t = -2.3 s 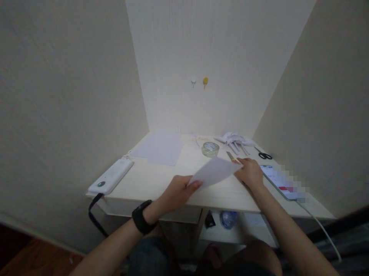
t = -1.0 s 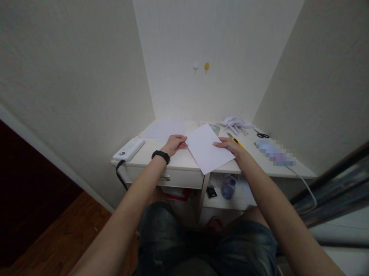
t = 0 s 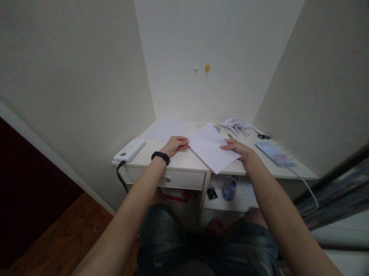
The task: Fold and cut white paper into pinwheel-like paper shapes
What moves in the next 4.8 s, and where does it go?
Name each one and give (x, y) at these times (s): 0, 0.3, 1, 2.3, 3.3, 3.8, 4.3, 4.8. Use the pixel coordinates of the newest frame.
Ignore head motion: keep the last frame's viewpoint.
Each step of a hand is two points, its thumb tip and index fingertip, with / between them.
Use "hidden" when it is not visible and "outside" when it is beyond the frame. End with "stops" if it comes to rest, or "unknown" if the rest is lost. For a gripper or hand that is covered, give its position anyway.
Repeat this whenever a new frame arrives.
white paper sheet: (213, 148) (212, 148) (207, 147) (193, 145) (196, 146) (200, 139) (204, 133) (197, 146)
left hand: (189, 142)/(188, 140) (190, 144)/(190, 141) (186, 132)/(185, 135) (186, 135)/(186, 133) (190, 138)/(190, 132) (192, 131)/(192, 127) (198, 126)/(200, 122) (204, 130)/(204, 129)
right hand: (221, 149)/(216, 144) (222, 149)/(216, 144) (217, 146)/(213, 140) (195, 138)/(197, 132) (193, 133)/(196, 129) (196, 121)/(200, 124) (205, 113)/(208, 116) (211, 125)/(213, 124)

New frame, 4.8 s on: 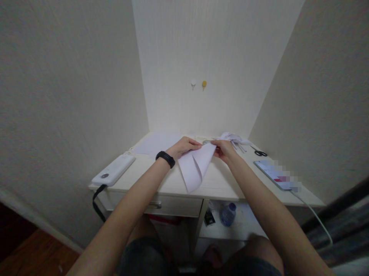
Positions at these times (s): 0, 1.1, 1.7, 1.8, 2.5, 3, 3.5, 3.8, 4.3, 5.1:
white paper sheet: (195, 165) (213, 187) (213, 186) (212, 187) (210, 184) (210, 182) stops
left hand: (203, 148)/(203, 147) (206, 168)/(206, 166) (201, 165)/(202, 161) (201, 165)/(202, 160) (201, 163)/(200, 157) stops
right hand: (210, 142)/(212, 141) (206, 161)/(210, 160) (203, 158)/(207, 157) unknown

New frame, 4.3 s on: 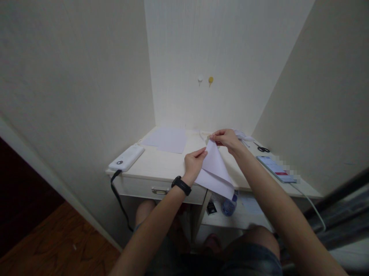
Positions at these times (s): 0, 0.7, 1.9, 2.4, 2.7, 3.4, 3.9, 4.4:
left hand: (207, 152)/(206, 148) (206, 152)/(206, 148) (207, 154)/(206, 151) (206, 154)/(204, 149) (205, 153)/(204, 149) (205, 152)/(205, 153) (209, 150)/(207, 154) (209, 144)/(206, 145)
right hand: (207, 137)/(211, 138) (208, 135)/(210, 136) (205, 141)/(210, 144) (208, 146)/(213, 149) (208, 146)/(214, 151) unknown

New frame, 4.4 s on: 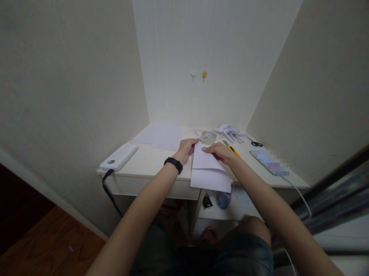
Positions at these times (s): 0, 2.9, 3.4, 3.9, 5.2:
white paper sheet: (209, 168) (202, 164) (199, 164) (210, 151) (209, 154)

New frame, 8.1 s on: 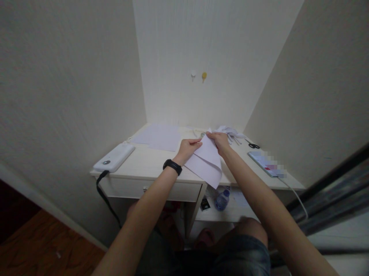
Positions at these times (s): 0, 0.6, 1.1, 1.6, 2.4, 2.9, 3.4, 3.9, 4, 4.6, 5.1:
left hand: (202, 144)/(202, 139) (200, 143)/(201, 139) (198, 142)/(198, 138) (200, 145)/(201, 140) (196, 142)/(197, 139) (196, 142)/(196, 138) (195, 142)/(195, 138) (194, 144)/(194, 140) stops
right hand: (206, 134)/(209, 138) (206, 129)/(207, 133) (204, 135)/(206, 139) (206, 132)/(209, 135) (205, 147)/(208, 150) unknown

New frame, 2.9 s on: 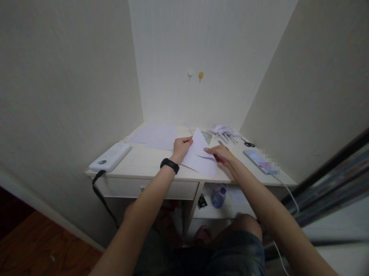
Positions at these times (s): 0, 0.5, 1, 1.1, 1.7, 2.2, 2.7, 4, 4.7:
white paper sheet: (199, 155) (198, 155) (197, 156) (198, 156) (198, 156) (198, 156) (202, 163) (202, 160) (205, 166)
left hand: (193, 141)/(193, 137) (192, 141)/(192, 138) (191, 143)/(190, 140) (192, 143)/(190, 140) (191, 143)/(190, 140) (191, 143)/(191, 141) (198, 143)/(196, 142) (191, 140)/(189, 140) (199, 150)/(200, 148)

